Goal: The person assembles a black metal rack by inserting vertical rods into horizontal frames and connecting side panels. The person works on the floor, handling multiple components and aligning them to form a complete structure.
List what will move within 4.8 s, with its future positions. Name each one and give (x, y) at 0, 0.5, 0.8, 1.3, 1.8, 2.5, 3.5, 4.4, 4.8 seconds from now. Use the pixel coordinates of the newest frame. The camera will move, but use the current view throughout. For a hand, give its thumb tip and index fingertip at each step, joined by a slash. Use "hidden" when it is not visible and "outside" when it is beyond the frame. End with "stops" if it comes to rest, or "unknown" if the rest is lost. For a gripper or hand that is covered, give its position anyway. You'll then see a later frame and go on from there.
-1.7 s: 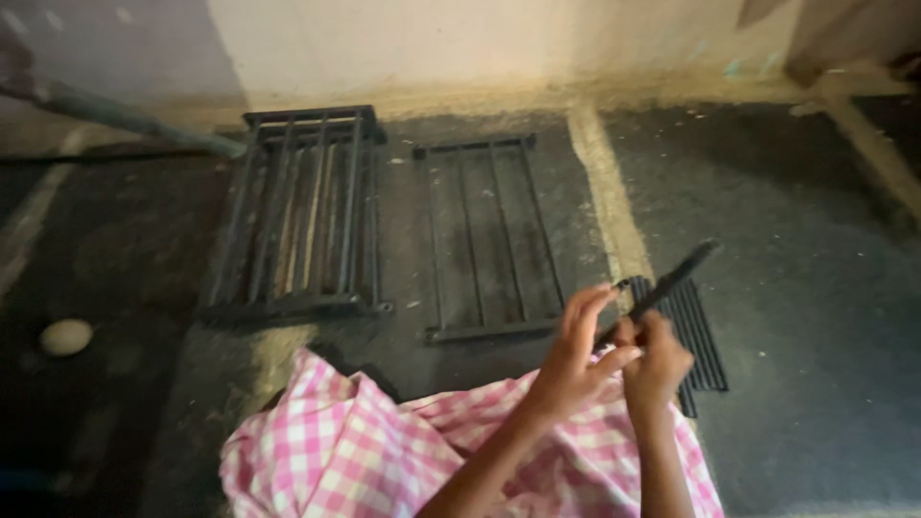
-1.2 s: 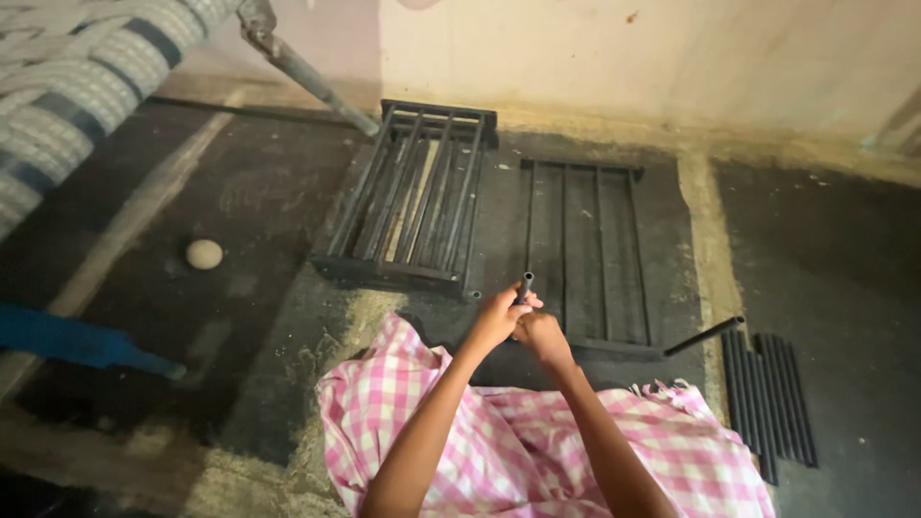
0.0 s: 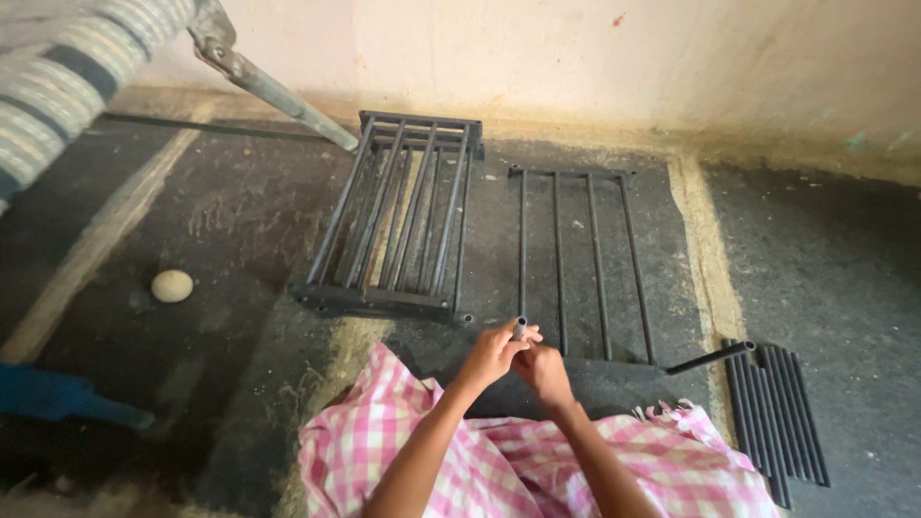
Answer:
black four-bar shelf panel: (578, 268) (578, 268) (578, 268) (578, 268) (578, 268) (578, 268) (613, 248) (620, 250) (589, 271)
short black tube rod: (709, 358) (709, 358) (709, 358) (709, 358) (709, 358) (709, 358) hidden (478, 196) (511, 144)
short black tube rod: (520, 334) (516, 327) (519, 326) (527, 330) (522, 330) (512, 321) (505, 187) (567, 112) (636, 128)
short black tube rod: hidden hidden hidden hidden hidden (714, 369) (579, 320) (633, 307) (553, 316)
left hand: (526, 335)/(529, 328) (521, 336)/(525, 324) (521, 330)/(521, 321) (529, 333)/(531, 324) (535, 343)/(527, 327) (602, 376)/(591, 351) (541, 322)/(518, 300) (517, 223)/(482, 211) (514, 326)/(535, 324)
right hand: (512, 355)/(519, 352) (525, 313)/(526, 316) (515, 301)/(519, 314) (519, 294)/(526, 310) (648, 403)/(639, 407) (728, 401)/(728, 406) (559, 300)/(569, 281) (645, 301)/(632, 282) (559, 305)/(555, 298)

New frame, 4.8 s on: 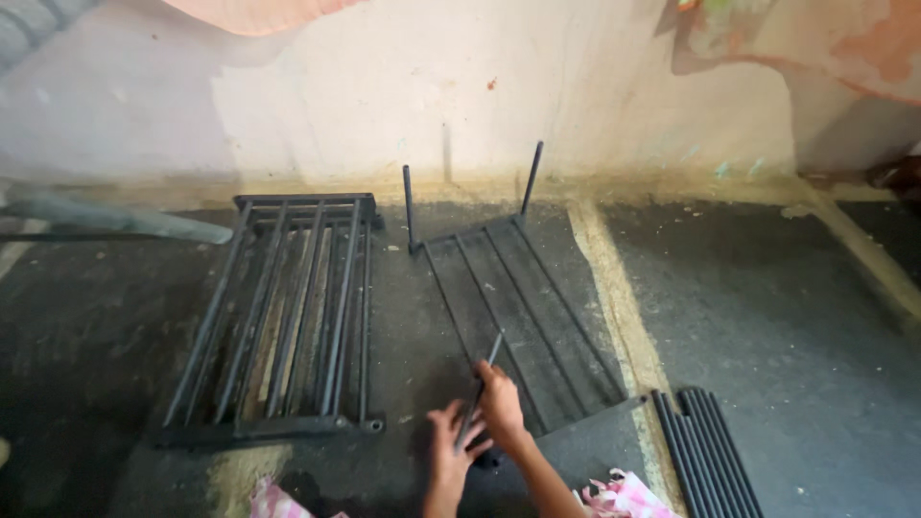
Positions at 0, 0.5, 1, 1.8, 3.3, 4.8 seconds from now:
black four-bar shelf panel: (511, 331) (501, 337) (497, 348) (491, 332) stops
short black tube rod: (409, 206) (398, 211) (410, 201) (412, 185) stops
short black tube rod: (531, 178) (529, 187) (545, 192) (546, 178) stops
short black tube rod: (479, 391) (567, 438) (484, 462) (450, 458) (421, 447) (421, 447)
short black tube rod: hidden hidden hidden hidden (670, 400) (639, 413)
left hand: (438, 411)/(463, 401) (474, 483)/(476, 462) (450, 483)/(446, 459) (442, 472)/(453, 458) (661, 423)/(643, 394) (625, 418)/(623, 411)
right hand: (483, 378)/(478, 370) (535, 427)/(522, 434) (458, 460)/(461, 466) (445, 470)/(451, 460) (644, 446)/(656, 451) (636, 330)/(692, 266)

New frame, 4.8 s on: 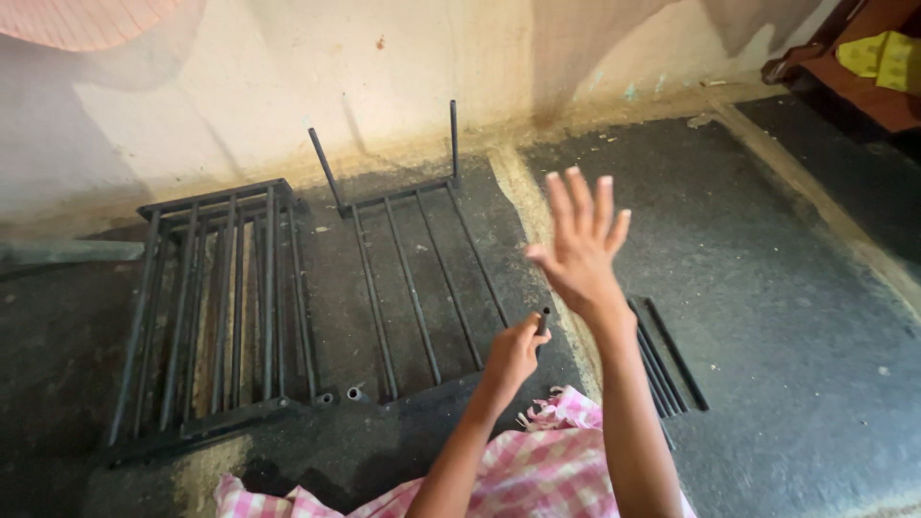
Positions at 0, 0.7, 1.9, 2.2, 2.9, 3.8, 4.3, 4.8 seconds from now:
black four-bar shelf panel: (209, 309) (209, 309) (208, 310) (205, 301) (202, 310) (113, 395) outside outside
left hand: (542, 335)/(539, 330) (546, 338)/(545, 333) (179, 414)/(167, 428) (205, 406)/(202, 420) (193, 397)/(201, 404) outside outside outside
right hand: (519, 256)/(556, 193) (633, 293)/(660, 275) (411, 414)/(429, 400) (252, 428)/(254, 403) (303, 386)/(298, 373) (244, 376)/(226, 396) outside outside

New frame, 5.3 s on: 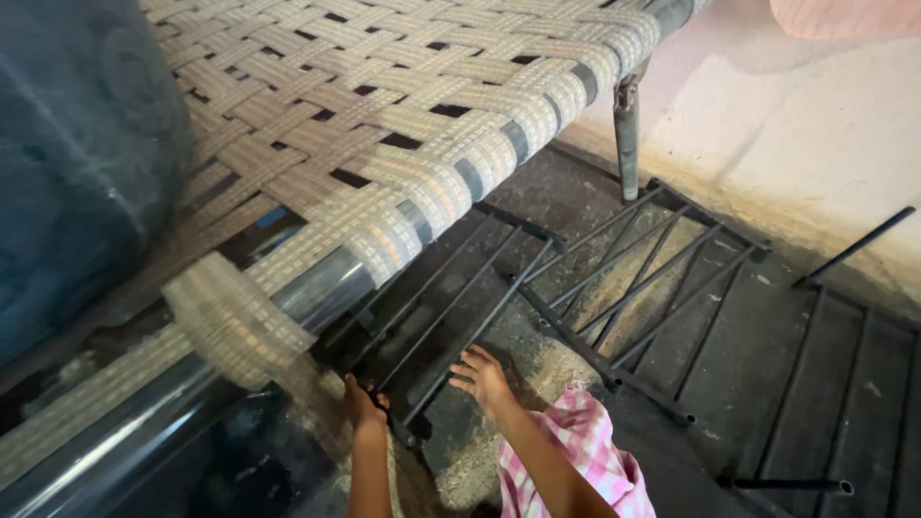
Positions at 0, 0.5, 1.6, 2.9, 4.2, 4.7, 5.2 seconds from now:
black four-bar shelf panel: (640, 285) (627, 292) (694, 309) outside outside outside outside
left hand: (342, 366)/(359, 377) (338, 362)/(353, 365) (561, 304)/(563, 330) (790, 425)/(792, 425) (896, 456)/(896, 456) (864, 451)/(865, 449) (863, 458)/(868, 457)
right hand: (467, 352)/(469, 345) (504, 346)/(519, 323) (686, 376)/(677, 362) outside outside outside outside

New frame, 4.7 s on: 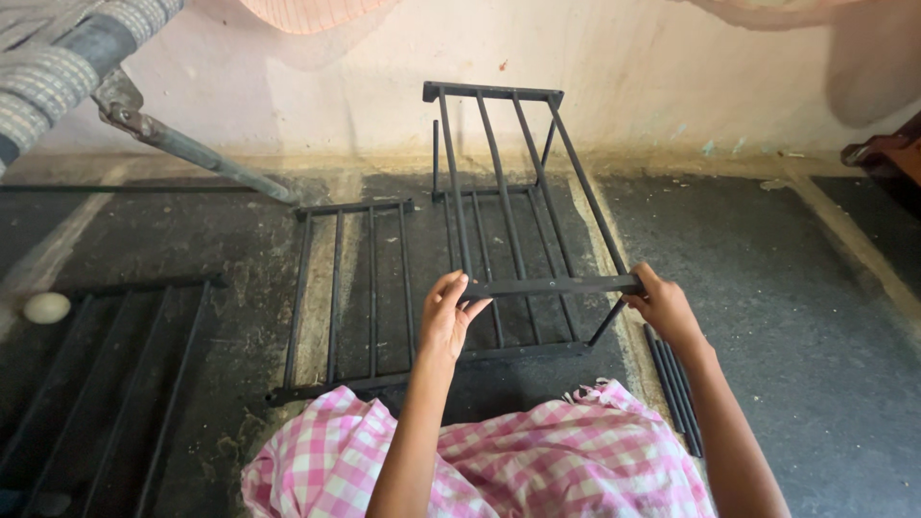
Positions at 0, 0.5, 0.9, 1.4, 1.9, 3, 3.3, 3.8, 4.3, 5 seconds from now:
black four-bar shelf panel: (505, 270) (505, 270) (505, 270) (505, 270) (505, 270) (505, 270) (515, 277) (524, 286) (507, 301) (529, 320)
black four-bar shelf panel: (515, 187) (514, 202) (517, 197) (523, 186) (508, 193) (514, 201) (517, 201) (534, 184) (535, 174) (514, 171)
short black tube rod: (436, 157) (436, 157) (436, 157) (436, 157) (436, 157) (436, 157) (444, 176) (466, 185) (491, 233) (456, 303)
short black tube rod: (547, 148) (547, 148) (547, 148) (547, 148) (547, 148) (547, 148) (552, 163) (587, 182) (618, 260) (590, 321)
short black tube rod: hidden hidden hidden hidden hidden hidden hidden (409, 306) (386, 198) (415, 164)
short black tube rod: (607, 319) (607, 319) (607, 319) (607, 319) (607, 319) (610, 324) (615, 323) (646, 284) (661, 265) (718, 226)
left hand: (462, 279)/(465, 277) (461, 284)/(465, 281) (476, 276)/(477, 276) (496, 263)/(493, 261) (485, 261)/(484, 262) (460, 278)/(465, 278) (443, 278)/(449, 277) (396, 151)/(411, 155) (403, 39)/(425, 67) (450, 25)/(428, 39)
right hand: (624, 296)/(634, 280) (627, 294)/(631, 282) (633, 300)/(634, 288) (638, 307)/(642, 289) (630, 305)/(644, 270) (632, 310)/(624, 300) (627, 286)/(626, 286) (657, 187)/(692, 155) (703, 130)/(697, 131) (690, 122)/(693, 106)

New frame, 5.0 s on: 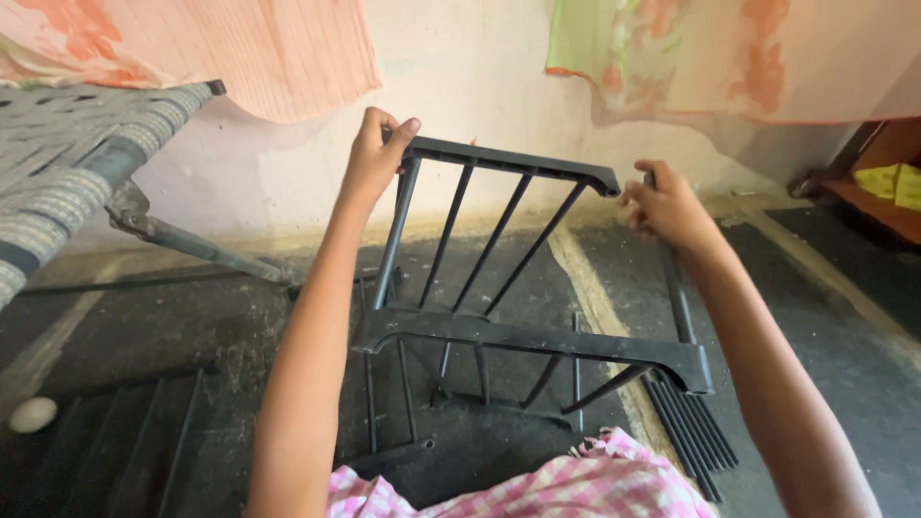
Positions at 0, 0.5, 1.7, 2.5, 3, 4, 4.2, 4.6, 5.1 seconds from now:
black four-bar shelf panel: (518, 374) (515, 348) (515, 361) (517, 352) (518, 357) (513, 369) stops
black four-bar shelf panel: (486, 237) (479, 246) (562, 242) (563, 235) (569, 236) (542, 216) (539, 241) (539, 248) (554, 224)
short black tube rod: (445, 363) (453, 354) (463, 344) (465, 341) (460, 349) (456, 349) (453, 345) (461, 327) (455, 343)
short black tube rod: (577, 367) (582, 384) (592, 382) (592, 384) (590, 387) (581, 401) (581, 388) stops
short black tube rod: (394, 237) (414, 198) (440, 169) (442, 168) (442, 168) (434, 174) (427, 175) stops
short black tube rod: (673, 273) (667, 204) (693, 220) (692, 259) (694, 273) (687, 284) (687, 280) stops
left hand: (416, 121)/(397, 132) (395, 107)/(400, 126) (438, 185)/(439, 160) (436, 188)/(438, 161) (435, 189)/(437, 163) (426, 194)/(433, 166) (419, 196)/(425, 169) stops
right hand: (635, 183)/(636, 168) (479, 200)/(474, 149) (547, 142)/(531, 109) (548, 151)/(530, 118) (550, 151)/(532, 120) (514, 163)/(507, 131) (517, 165)/(501, 129) (503, 152)/(503, 135) (514, 138)/(522, 130)

